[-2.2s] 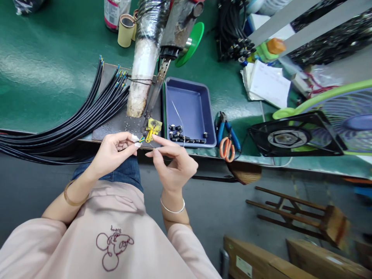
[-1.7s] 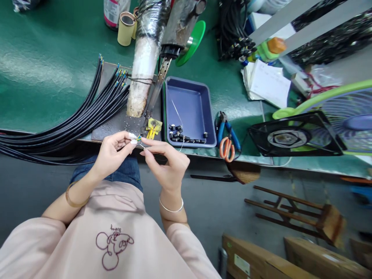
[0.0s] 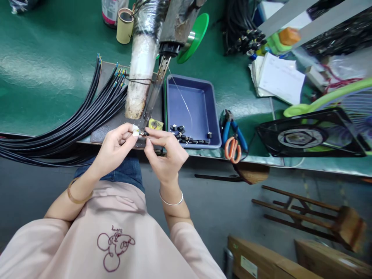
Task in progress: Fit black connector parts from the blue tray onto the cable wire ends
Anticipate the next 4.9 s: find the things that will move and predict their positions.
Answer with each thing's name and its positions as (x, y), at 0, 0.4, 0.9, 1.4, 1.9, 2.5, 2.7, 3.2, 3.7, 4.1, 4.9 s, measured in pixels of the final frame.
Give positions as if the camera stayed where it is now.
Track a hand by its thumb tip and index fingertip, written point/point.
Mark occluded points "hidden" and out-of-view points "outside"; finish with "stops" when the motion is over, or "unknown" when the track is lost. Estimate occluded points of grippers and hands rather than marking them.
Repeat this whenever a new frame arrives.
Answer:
black cable with colored wire ends: (128, 135) (128, 134) (126, 136) (126, 136) (126, 147) (124, 153) (124, 152) (126, 149) (127, 149) (127, 150) (128, 156)
small black connector: (145, 133) (145, 133) (146, 131) (145, 134) (151, 143) (149, 152) (150, 151) (149, 148) (149, 147) (150, 148) (151, 158)
thin silver solder wire: (187, 109) (186, 108) (180, 110) (182, 110) (184, 110) (179, 115) (179, 115) (179, 116) (181, 115) stops
left hand: (139, 134)/(135, 141) (140, 133)/(138, 140) (141, 132)/(139, 139) (141, 137)/(136, 143) (143, 148)/(140, 147) (140, 155)/(139, 159) (140, 154)/(137, 157) (140, 152)/(136, 152) (139, 148)/(133, 157) (142, 149)/(137, 154) (144, 159)/(137, 168)
right hand: (147, 140)/(146, 146) (147, 138)/(144, 145) (146, 137)/(143, 142) (146, 142)/(144, 148) (145, 144)/(143, 145) (148, 150)/(138, 148) (156, 148)/(145, 145) (151, 149)/(142, 145) (151, 147)/(143, 148) (153, 148)/(145, 148) (148, 152)/(149, 160)

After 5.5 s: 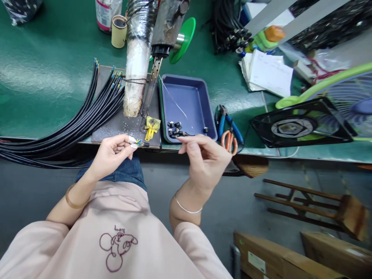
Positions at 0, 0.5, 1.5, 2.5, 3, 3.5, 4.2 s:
small black connector: (146, 144) (149, 143) (149, 145) (150, 143) (148, 142) (148, 142) (145, 135)
left hand: (141, 148)/(134, 148) (142, 149)/(138, 149) (140, 147)/(137, 156) (139, 146)/(135, 155) (137, 146)/(133, 156) (137, 145)/(134, 153) (138, 140)/(138, 143)
right hand: (185, 141)/(176, 140) (152, 142)/(148, 143) (146, 145)/(144, 151) (147, 141)/(143, 143) (145, 144)/(141, 142) (145, 144)/(140, 143) (163, 142)/(164, 138)

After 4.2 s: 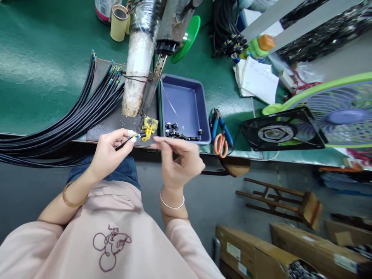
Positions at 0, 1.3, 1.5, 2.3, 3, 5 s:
black cable with colored wire ends: (123, 143) (121, 139) (122, 138) (122, 135) (122, 134) (119, 146)
thin silver solder wire: (176, 112) (175, 108) (176, 108) (176, 108) (173, 107) (168, 117)
left hand: (135, 141)/(135, 143) (135, 135)/(133, 138) (136, 134)/(134, 137) (138, 133)/(134, 138) (137, 132)/(132, 138) (134, 145)/(132, 147)
right hand: (161, 144)/(163, 140) (142, 139)/(142, 146) (142, 137)/(143, 143) (144, 135)/(143, 142) (142, 135)/(141, 142) (168, 157)/(160, 149)

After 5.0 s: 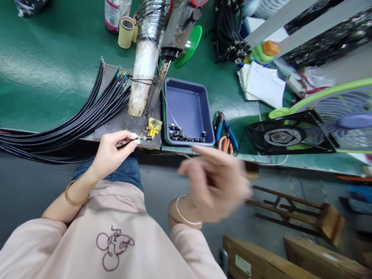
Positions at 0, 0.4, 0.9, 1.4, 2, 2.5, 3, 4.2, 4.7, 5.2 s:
black cable with colored wire ends: (125, 143) (126, 141) (128, 139) (128, 134) (126, 136) (128, 141) (128, 142) (126, 137) (127, 133) (127, 131)
small black connector: (149, 139) (146, 136) (148, 134) (148, 128) (147, 129) (149, 137) (149, 141) (149, 134) (148, 128) (148, 128)
thin silver solder wire: (173, 116) (179, 112) (177, 112) (181, 109) (179, 108) (180, 109) (176, 111) (179, 113) (179, 109) (179, 108)
left hand: (139, 143)/(137, 145) (136, 140)/(138, 143) (143, 136)/(140, 142) (140, 130)/(141, 134) (139, 132)/(141, 135) (142, 139)/(140, 145) (140, 142)/(142, 146) (142, 137)/(138, 142) (143, 130)/(140, 135) (143, 129)/(140, 134)
right hand: (172, 155)/(164, 147) (146, 146)/(140, 139) (159, 142)/(160, 139) (150, 134)/(149, 138) (147, 137)/(146, 141) (153, 135)/(151, 139) (149, 144)/(145, 138) (151, 141)/(150, 144) (149, 136)/(148, 141) (147, 138)/(146, 144)

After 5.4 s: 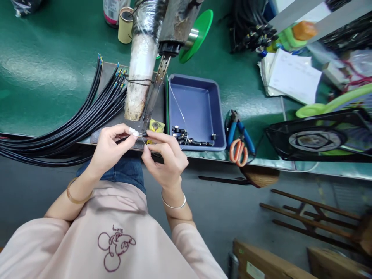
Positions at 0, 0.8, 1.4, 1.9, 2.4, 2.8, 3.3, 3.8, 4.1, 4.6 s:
black cable with colored wire ends: (124, 139) (124, 138) (126, 138) (125, 136) (125, 143) (116, 151) hidden hidden hidden hidden
thin silver solder wire: (181, 112) (181, 112) (183, 111) (182, 110) (181, 111) (180, 115) (202, 123) (218, 96) (206, 103) (172, 119)
black cable with colored wire ends: hidden hidden hidden hidden hidden hidden (89, 69) (127, 170) (134, 173) (119, 144)
small black connector: hidden hidden hidden hidden hidden hidden hidden hidden (201, 123) (161, 142)
left hand: (140, 137)/(137, 141) (140, 137)/(138, 140) (140, 138)/(139, 141) (141, 135)/(139, 137) (140, 143)/(138, 147) (126, 149)/(127, 150) (96, 95)/(92, 97) (116, 178)/(118, 172) (145, 181)/(147, 178) (140, 145)/(132, 143)
right hand: (146, 145)/(144, 152) (146, 140)/(144, 144) (147, 141)/(146, 148) (145, 137)/(143, 142) (148, 143)/(147, 147) (171, 150)/(172, 151) (175, 171)/(171, 170) (212, 132)/(209, 135) (203, 127)/(203, 131) (160, 147)/(159, 152)

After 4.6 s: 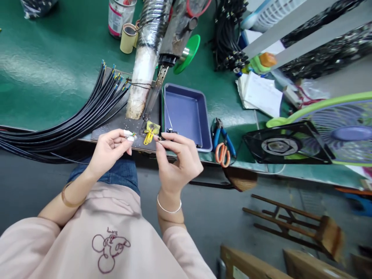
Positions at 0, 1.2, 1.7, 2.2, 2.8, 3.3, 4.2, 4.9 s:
thin silver solder wire: (169, 118) (173, 119) (177, 120) (178, 115) (178, 119) (176, 118) (170, 119) (173, 119)
black cable with colored wire ends: (120, 139) (130, 146) (129, 146) (130, 149) (131, 151) (121, 148) (125, 144) (127, 144)
small black connector: (159, 139) (157, 139) (150, 137) (149, 138) (150, 138) (150, 136) (156, 143) (157, 142)
left hand: (140, 141)/(132, 140) (143, 148)/(142, 149) (141, 147)/(139, 157) (141, 150)/(141, 159) (142, 151)/(142, 157) (137, 147)/(129, 153) (142, 147)/(137, 145) (143, 147)/(140, 146)
right hand: (158, 143)/(158, 147) (157, 145)/(158, 149) (149, 144)/(148, 145) (148, 146)/(148, 147) (149, 148)/(149, 152) (148, 149)/(146, 147) (155, 151)/(152, 149) (156, 149)/(155, 150)

